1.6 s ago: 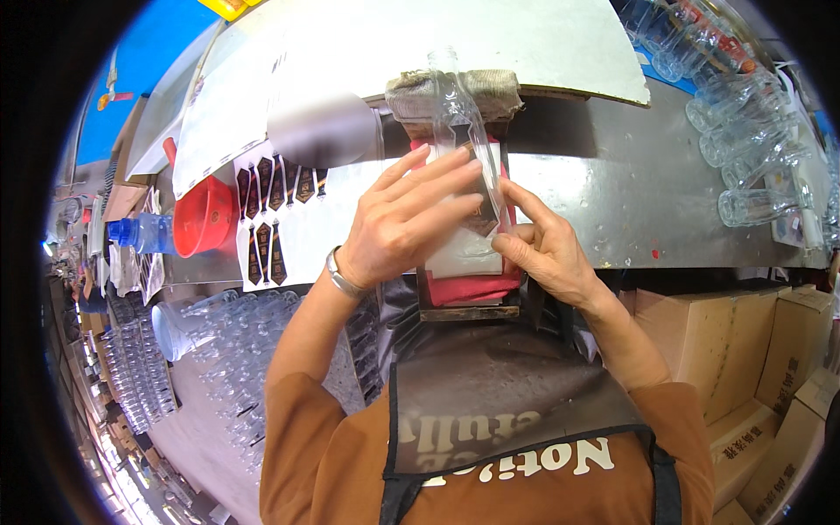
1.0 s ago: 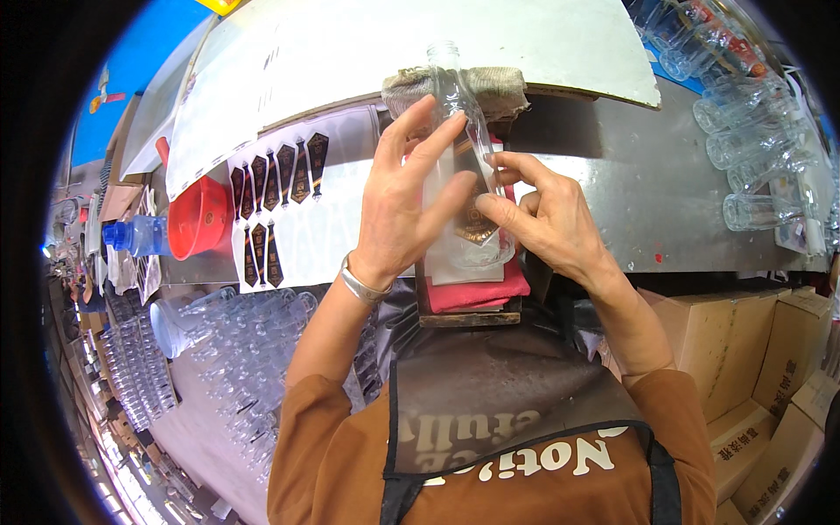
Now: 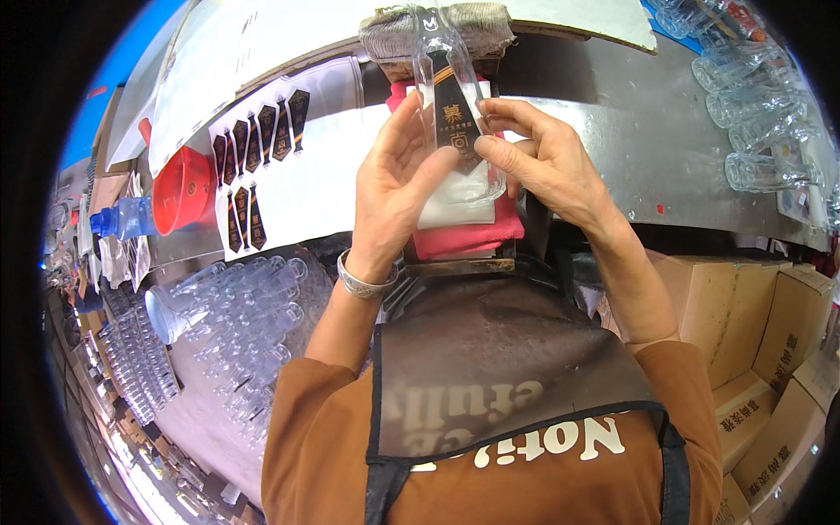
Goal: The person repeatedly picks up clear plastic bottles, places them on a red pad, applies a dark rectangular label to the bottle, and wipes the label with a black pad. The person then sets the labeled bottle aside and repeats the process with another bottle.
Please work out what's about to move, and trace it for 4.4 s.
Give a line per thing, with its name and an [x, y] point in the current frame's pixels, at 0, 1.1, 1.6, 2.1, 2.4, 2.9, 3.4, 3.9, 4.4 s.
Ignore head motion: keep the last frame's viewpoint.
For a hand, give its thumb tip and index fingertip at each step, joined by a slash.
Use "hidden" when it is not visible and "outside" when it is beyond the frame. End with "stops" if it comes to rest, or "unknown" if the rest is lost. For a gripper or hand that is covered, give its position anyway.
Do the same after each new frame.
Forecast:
clear bottle: [454, 115] [454, 105] [456, 92] [453, 113] [452, 111] [455, 111] [457, 106] [454, 102] [447, 111]
dark tie-shaped label: [454, 118] [462, 132] [460, 135] [459, 137] [458, 135] [462, 131] [462, 122] [463, 102] [452, 122]
black wiping pad: hidden [488, 2] [437, 127] [534, 123] [514, 118] [522, 115] [477, 25] [439, 212] [487, 45]
left hand: [453, 155]/[417, 95] [462, 164]/[417, 101] [391, 133]/[382, 97] [425, 42]/[438, 73] [401, 43]/[450, 65] [423, 43]/[449, 68] [374, 60]/[413, 71] [469, 202]/[396, 118] [454, 202]/[373, 114]
right hand: [479, 144]/[483, 109] [479, 15]/outside [474, 150]/[457, 134] [544, 84]/[515, 86] [461, 40]/[465, 74] [474, 32]/[473, 81] [496, 16]/outside [463, 194]/[439, 184] [495, 83]/[481, 58]

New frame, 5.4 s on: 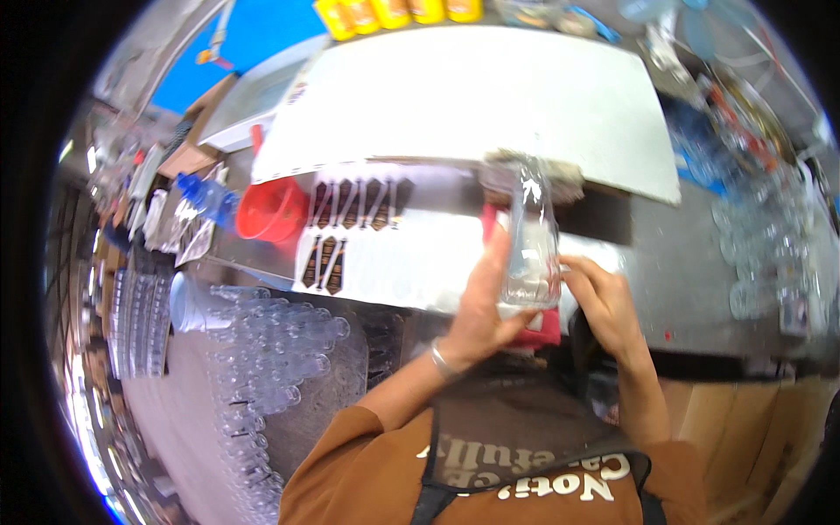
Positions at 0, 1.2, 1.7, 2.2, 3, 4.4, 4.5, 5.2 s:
clear bottle: [532, 239] [553, 241] [534, 230] [533, 220] [533, 235] stops
dark tie-shaped label: hidden [550, 251] [533, 240] hidden hidden hidden hidden hidden
black wiping pad: [583, 335] [609, 305] hidden hidden [579, 316] [564, 207] [547, 238] [566, 285]
clear barcode label: hidden [345, 138] [431, 164] [549, 236] [538, 249] stops
left hand: [536, 311]/[505, 235] [365, 185]/[344, 147] [424, 186]/[422, 161] [529, 299]/[547, 265] [525, 253]/[536, 214] [512, 251]/[477, 181] [503, 250]/[472, 186] [521, 262]/[516, 216]
right hand: [567, 272]/[557, 269] [609, 259]/[609, 246] [538, 312]/[560, 251] [534, 309]/[559, 247] [580, 257]/[563, 251] [558, 211]/[552, 194] [556, 245]/[549, 230] [550, 230]/[533, 243]

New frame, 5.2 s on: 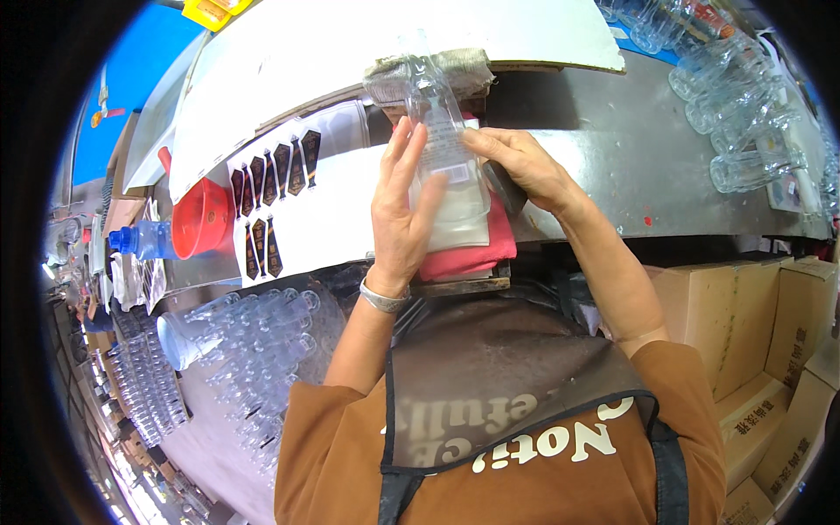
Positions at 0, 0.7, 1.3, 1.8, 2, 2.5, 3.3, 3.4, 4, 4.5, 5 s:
clear bottle: [444, 142] [465, 181] [439, 142] [240, 328] [270, 345] [307, 333] [457, 143] [459, 141] [468, 144] [468, 144] [452, 151]
black wiping pad: [507, 188] [408, 158] [522, 246] [684, 212] [731, 203] [786, 194] [521, 156] [537, 198] [542, 253] [557, 251] [547, 230]
clear barcode label: [448, 155] [444, 157] [442, 158] [262, 313] hidden hidden hidden hidden hidden hidden hidden
dark tie-shaped label: [273, 252] [273, 252] [273, 252] [273, 252] [273, 252] [273, 252] [273, 252] [273, 252] [281, 251] [287, 251] [329, 137]
left hand: [442, 176]/[420, 127] [338, 136]/[328, 104] [428, 48]/[409, 32] [189, 318]/[168, 297] [242, 332]/[228, 329] [292, 335]/[281, 332] [485, 252]/[453, 163] [482, 239]/[459, 159] [298, 226]/[265, 220] [303, 281]/[278, 265] [328, 147]/[338, 143]
right hand: [467, 131]/[456, 151] [433, 184]/[429, 177] [532, 250]/[512, 237] [797, 155]/[814, 158] [780, 144]/[789, 153] [800, 147]/[799, 147] [457, 80]/[484, 99] [494, 124]/[488, 131] [526, 185]/[516, 167] [538, 187]/[532, 165] [484, 234]/[483, 160]

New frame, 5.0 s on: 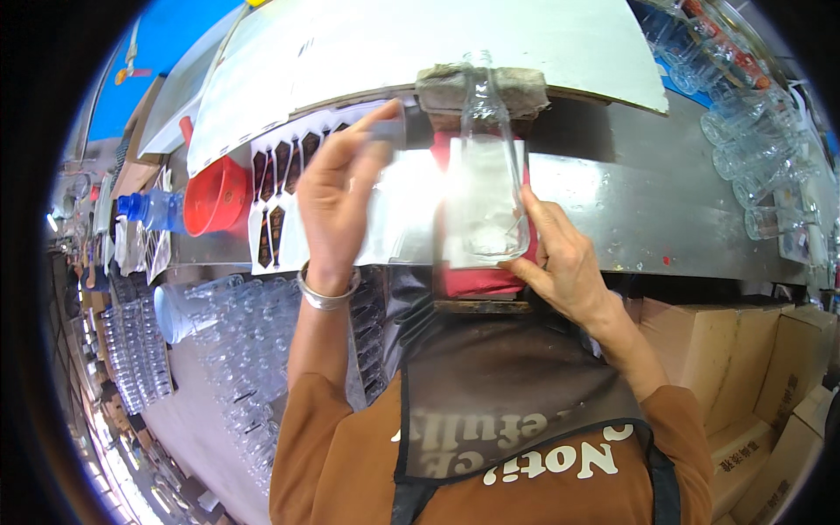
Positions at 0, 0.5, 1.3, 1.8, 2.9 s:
black wiping pad: [576, 261] [570, 237] [544, 195] [538, 198] [544, 287]
dark tie-shaped label: [381, 136] [509, 184] [502, 184] [500, 186] [493, 176]
left hand: [375, 146]/[385, 143] [507, 226]/[487, 195] [497, 200]/[486, 134] [491, 179]/[481, 123] [480, 202]/[455, 149]
right hand: [514, 256]/[526, 184] [535, 158]/[520, 146] [495, 108]/[504, 134] [494, 116]/[502, 132] [501, 209]/[514, 171]

